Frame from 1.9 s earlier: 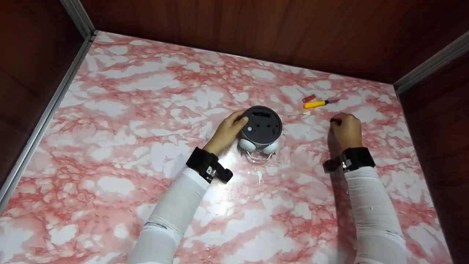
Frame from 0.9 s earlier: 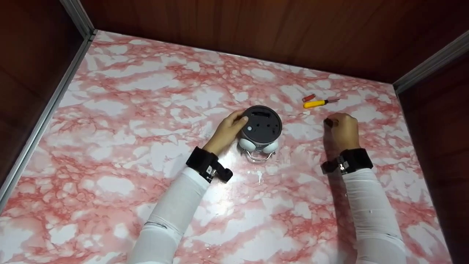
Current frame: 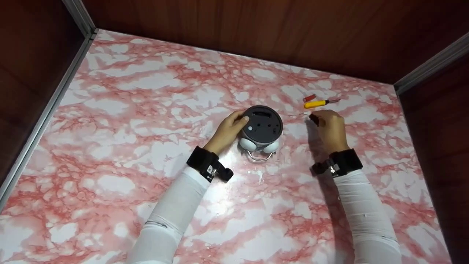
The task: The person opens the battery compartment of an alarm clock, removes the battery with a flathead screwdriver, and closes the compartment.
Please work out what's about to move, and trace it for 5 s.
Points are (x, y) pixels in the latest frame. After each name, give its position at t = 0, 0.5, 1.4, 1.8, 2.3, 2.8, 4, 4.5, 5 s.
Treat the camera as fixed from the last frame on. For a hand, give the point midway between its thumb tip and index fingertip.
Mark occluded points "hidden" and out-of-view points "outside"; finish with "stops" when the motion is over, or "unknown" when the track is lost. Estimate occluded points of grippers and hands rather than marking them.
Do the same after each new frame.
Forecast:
black battery cover: (314, 119) (300, 114) (272, 112) (263, 112) (260, 113) stops
right hand: (317, 114) (306, 108) (277, 105) (269, 105) (265, 108) stops

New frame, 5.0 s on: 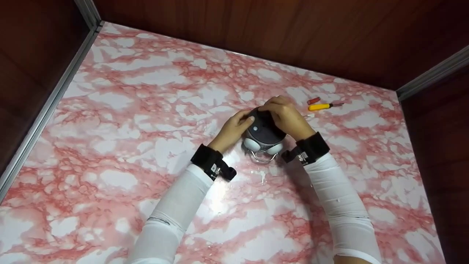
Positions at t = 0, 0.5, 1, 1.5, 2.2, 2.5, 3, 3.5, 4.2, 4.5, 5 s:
black battery cover: (264, 114) (263, 114) (264, 114) (265, 114) (263, 115) (262, 115) (265, 115) (273, 115) (279, 118) (278, 117) (274, 116)
right hand: (268, 107) (267, 107) (268, 108) (268, 107) (267, 109) (265, 113) (267, 113) (273, 113) (279, 117) (279, 115) (276, 112)

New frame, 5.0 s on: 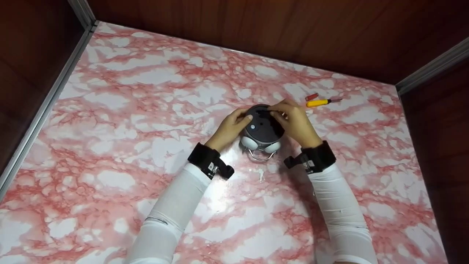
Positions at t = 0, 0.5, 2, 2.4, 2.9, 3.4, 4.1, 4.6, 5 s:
right hand: (273, 109) (271, 103) (268, 105) (267, 104) (268, 105) (268, 105) (268, 111) (263, 116) (260, 116)

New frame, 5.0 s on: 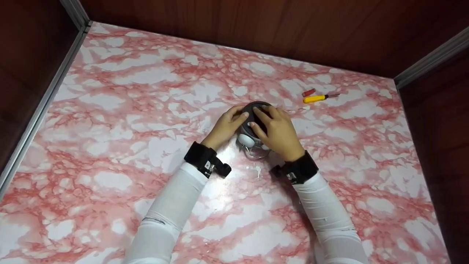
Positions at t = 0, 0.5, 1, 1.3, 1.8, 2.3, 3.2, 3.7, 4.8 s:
white twin-bell alarm clock: (256, 125) (257, 126) (258, 126) (259, 126) (260, 126) (264, 128) (265, 132) (261, 131) (258, 125)
left hand: (253, 108) (252, 107) (252, 110) (251, 116) (253, 122) (256, 122) (261, 115) (251, 110) (248, 107)
right hand: (256, 113) (256, 114) (267, 115) (279, 123) (279, 124) (283, 124) (287, 129) (283, 123) (277, 121)

